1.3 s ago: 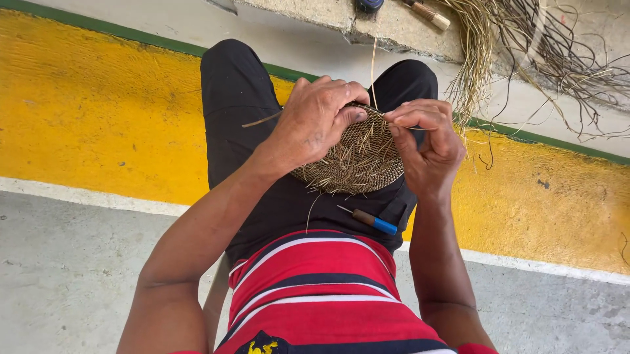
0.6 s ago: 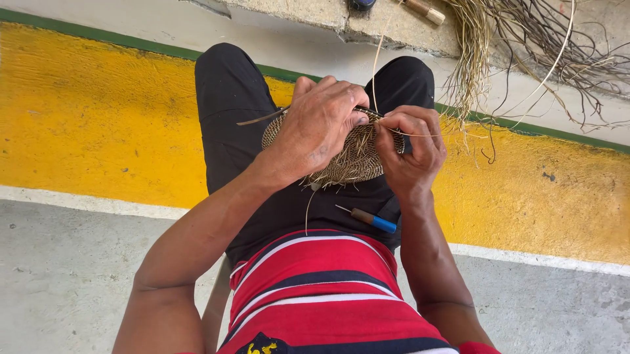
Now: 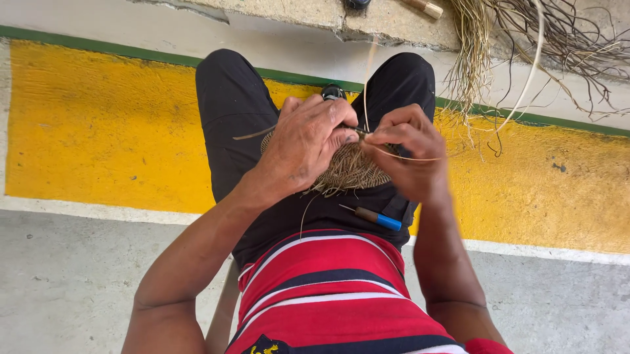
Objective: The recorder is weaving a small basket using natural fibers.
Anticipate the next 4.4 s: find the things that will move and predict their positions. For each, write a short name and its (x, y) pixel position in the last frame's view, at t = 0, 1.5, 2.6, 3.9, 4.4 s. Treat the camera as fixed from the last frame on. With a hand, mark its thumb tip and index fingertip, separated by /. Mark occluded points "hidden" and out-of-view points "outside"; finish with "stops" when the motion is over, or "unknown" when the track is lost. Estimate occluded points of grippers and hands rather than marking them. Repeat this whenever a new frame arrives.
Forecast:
round woven basket base: (333, 155) (341, 173) (363, 163) (343, 158) (337, 148)
long pale weaving fiber strand: (418, 159) (360, 201) (405, 86) (398, 181) (449, 136)
left hand: (357, 137)/(352, 125) (357, 159)/(356, 152) (377, 141)/(377, 133) (375, 108)/(370, 107) (370, 85)/(360, 100)
right hand: (377, 135)/(385, 130) (354, 108)/(366, 126) (391, 96)/(372, 117) (384, 137)/(384, 94) (545, 182)/(518, 186)

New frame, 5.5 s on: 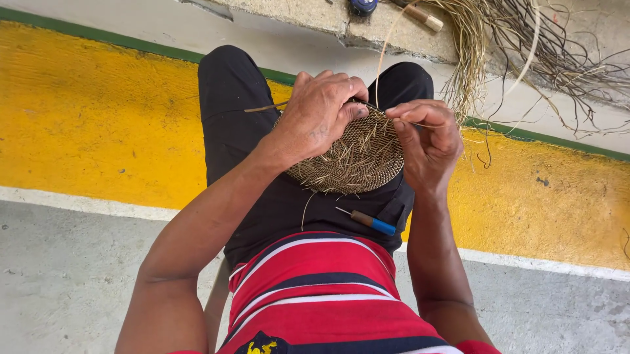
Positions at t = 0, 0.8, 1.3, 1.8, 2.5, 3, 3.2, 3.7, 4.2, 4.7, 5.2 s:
round woven basket base: (342, 147) (335, 147) (335, 148) (335, 170) (336, 164) (341, 169) (345, 168) (358, 173) (345, 164) (337, 163) (337, 161)
long pale weaving fiber strand: (428, 126) (418, 155) (411, 157) (370, 213) (371, 206) (367, 109) (404, 107) (400, 105) (396, 102) (413, 164) (406, 152)
left hand: (371, 113)/(364, 104) (368, 123)/(363, 115) (370, 126)/(363, 117) (362, 169)/(360, 153) (366, 161)/(370, 146) (364, 157)/(369, 147) (371, 156)/(380, 147) (376, 164)/(384, 156) (374, 130)/(371, 114) (370, 115)/(357, 126) (368, 129)/(362, 122)
right hand: (394, 122)/(408, 118) (375, 132)/(384, 128) (372, 136)/(382, 134) (382, 161)/(368, 160) (383, 142)/(377, 151) (402, 42)/(382, 68) (392, 127)/(380, 145) unknown

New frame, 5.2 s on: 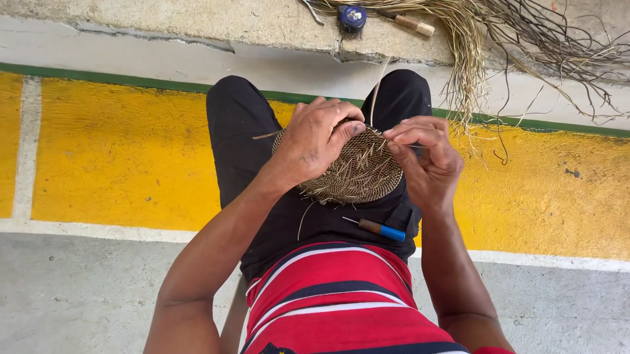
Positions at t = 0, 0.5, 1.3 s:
round woven basket base: (340, 161) (339, 161) (339, 179)
long pale weaving fiber strand: (404, 145) (401, 151) (370, 116)
left hand: (364, 127)/(359, 122) (363, 131)/(359, 125) (359, 163)/(356, 156)
right hand: (387, 144)/(400, 139) (375, 140)/(383, 138) (376, 164)/(377, 149)

